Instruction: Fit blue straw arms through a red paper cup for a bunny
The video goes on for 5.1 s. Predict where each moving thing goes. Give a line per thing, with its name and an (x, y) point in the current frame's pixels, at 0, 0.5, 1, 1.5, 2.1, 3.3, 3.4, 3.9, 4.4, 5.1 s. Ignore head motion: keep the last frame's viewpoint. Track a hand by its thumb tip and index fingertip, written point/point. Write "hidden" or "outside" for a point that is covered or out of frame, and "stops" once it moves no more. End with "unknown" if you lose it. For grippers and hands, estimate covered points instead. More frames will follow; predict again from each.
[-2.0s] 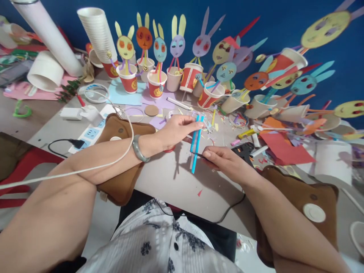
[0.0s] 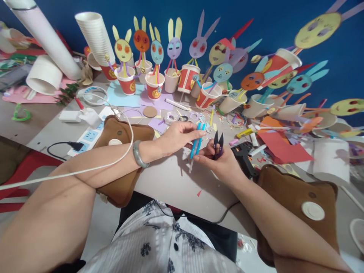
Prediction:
blue straws with a thin stick: (197, 141) (197, 142) (198, 148) (200, 155) (202, 156) (202, 157) (201, 157) (200, 161) (199, 166) (209, 154)
dark thread snips: (218, 146) (224, 142) (224, 132) stops
left hand: (215, 132)/(200, 138) (215, 132)/(201, 137) (210, 139)/(203, 143) (217, 150)/(204, 152) (218, 151)/(208, 153) (219, 152)/(207, 154) (218, 152)/(206, 155) (221, 158)/(203, 161) (217, 158)/(209, 163) (219, 144)/(223, 151)
right hand: (191, 158)/(214, 153) (205, 141)/(219, 145) (226, 138)/(224, 130) (209, 142)/(207, 140) (212, 143)/(212, 143) (212, 142)/(211, 144) (211, 142)/(210, 144) (209, 145)/(209, 147) (208, 146)/(210, 150) (218, 136)/(218, 140)

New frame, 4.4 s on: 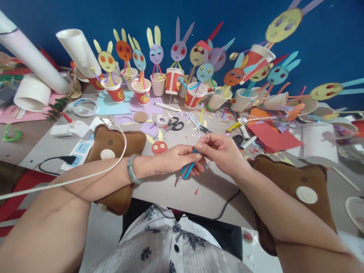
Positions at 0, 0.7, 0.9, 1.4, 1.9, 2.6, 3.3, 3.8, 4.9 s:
blue straws with a thin stick: (191, 165) (200, 152) (198, 153) (198, 151) (197, 158) (197, 154) (200, 154) (208, 177) (206, 182)
roll of clear tape: (162, 121) (162, 121) (162, 121) (162, 121) (162, 121) (162, 121) (162, 121) (162, 121) (192, 99)
left hand: (207, 155)/(201, 161) (209, 141)/(214, 148) (207, 143)/(212, 149) (205, 145)/(208, 152) (205, 149)/(207, 156) (211, 141)/(207, 150) (208, 146)/(211, 154) (227, 173)/(220, 184) (230, 189)/(219, 196)
right hand: (195, 144)/(200, 148) (205, 134)/(207, 137) (204, 134)/(207, 137) (209, 126)/(203, 139) (201, 141)/(204, 144) (204, 139)/(203, 140) (205, 132)/(205, 134) (319, 82)/(318, 95) (190, 104)/(197, 105)

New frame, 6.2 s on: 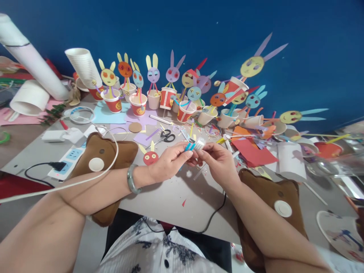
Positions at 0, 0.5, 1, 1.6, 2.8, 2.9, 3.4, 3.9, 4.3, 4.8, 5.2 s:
blue straws with a thin stick: (188, 150) (192, 158) (194, 159) (194, 160) (193, 167) (193, 167) (192, 167) (192, 166) (194, 156) (196, 158) (193, 154)
roll of clear tape: (200, 144) (200, 147) (204, 151) (207, 153) (211, 159) (211, 160) (205, 162) (204, 162) (202, 162) (198, 171) (199, 164)
left hand: (196, 151)/(198, 159) (195, 161)/(199, 164) (197, 163)/(200, 169) (198, 163)/(201, 172) (203, 166)/(203, 179) (204, 165)/(203, 177) (207, 165)/(203, 175) (206, 163)/(203, 171) (200, 157)/(201, 165) (202, 161)/(202, 170) (199, 154)/(200, 165)
right hand: (197, 150)/(200, 152) (205, 149)/(206, 146) (214, 145)/(212, 149) (218, 138)/(218, 145) (224, 137)/(225, 144) (223, 137)/(224, 145) (216, 144)/(214, 150) (215, 144)/(212, 149) (215, 146)/(213, 152) (207, 157)/(208, 160) (206, 152)/(201, 153)

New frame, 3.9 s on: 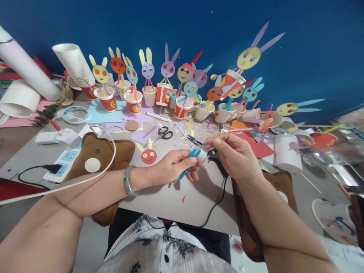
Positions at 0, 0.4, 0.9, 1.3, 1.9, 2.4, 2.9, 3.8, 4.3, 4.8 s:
blue straws with a thin stick: (190, 162) (191, 152) (194, 155) (191, 150) (183, 150) (177, 144) (184, 151) (183, 150) (192, 173) (193, 176)
roll of clear tape: (201, 158) (200, 158) (196, 167) (196, 160) (194, 153) (194, 156) (195, 156) (206, 162) (212, 165) hidden
left hand: (204, 158)/(201, 167) (198, 153)/(199, 161) (199, 157)/(200, 166) (196, 150)/(198, 161) (195, 143)/(198, 150) (186, 135)/(191, 139) (196, 143)/(200, 148) (194, 141)/(198, 148) (210, 171)/(208, 181) (210, 172)/(208, 184)
right hand: (212, 139)/(210, 144) (213, 141)/(210, 147) (204, 153)/(206, 156) (203, 148)/(199, 149) (190, 156)/(189, 143) (191, 162)/(189, 147) (191, 156)/(186, 147) (206, 144)/(209, 148) (199, 151)/(198, 151) (201, 160)/(196, 161)

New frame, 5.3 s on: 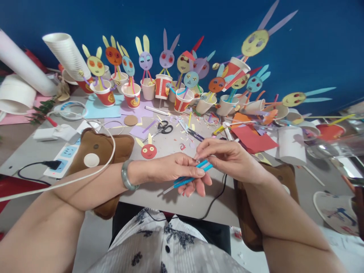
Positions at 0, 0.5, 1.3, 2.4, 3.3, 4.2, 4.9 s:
blue straws with a thin stick: (193, 174) (194, 178) (195, 177) (194, 169) (188, 157) (188, 155) (189, 148)
left hand: (210, 170)/(209, 185) (214, 178)/(209, 192) (212, 173)/(211, 190) (210, 166)/(210, 180) (201, 150)/(198, 161) (201, 150)/(195, 162) (197, 148)/(192, 148)
right hand: (201, 157)/(196, 162) (204, 161)/(199, 166) (205, 160)/(200, 168) (205, 159)/(198, 150) (198, 149)/(196, 149) (195, 146)/(194, 150) (194, 144)/(195, 150)

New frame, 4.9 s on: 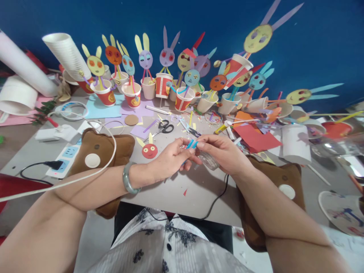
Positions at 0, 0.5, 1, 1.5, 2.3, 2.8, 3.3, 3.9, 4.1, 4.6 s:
blue straws with a thin stick: (190, 148) (191, 146) (191, 145) (191, 145) (192, 152) (191, 156) (192, 148) (189, 137) (188, 136) (185, 134)
roll of clear tape: (208, 161) (206, 161) (206, 162) (207, 162) hidden hidden (199, 158) (196, 151) (199, 146) (204, 142)
left hand: (199, 148)/(193, 148) (196, 149)/(191, 152) (196, 147)/(194, 150) (196, 148)/(192, 147) (201, 154)/(195, 154) (202, 159)/(197, 157) (201, 152)/(195, 153) (197, 140)/(189, 139) (196, 138)/(188, 138) (193, 134)/(184, 134)
right hand: (195, 143)/(196, 150) (192, 146)/(196, 148) (195, 147)/(197, 144) (195, 144)/(198, 145) (195, 152)/(196, 148) (196, 154)/(195, 156) (198, 157)/(190, 153) (194, 149)/(195, 140) (190, 151)/(189, 135) (199, 145)/(204, 144)

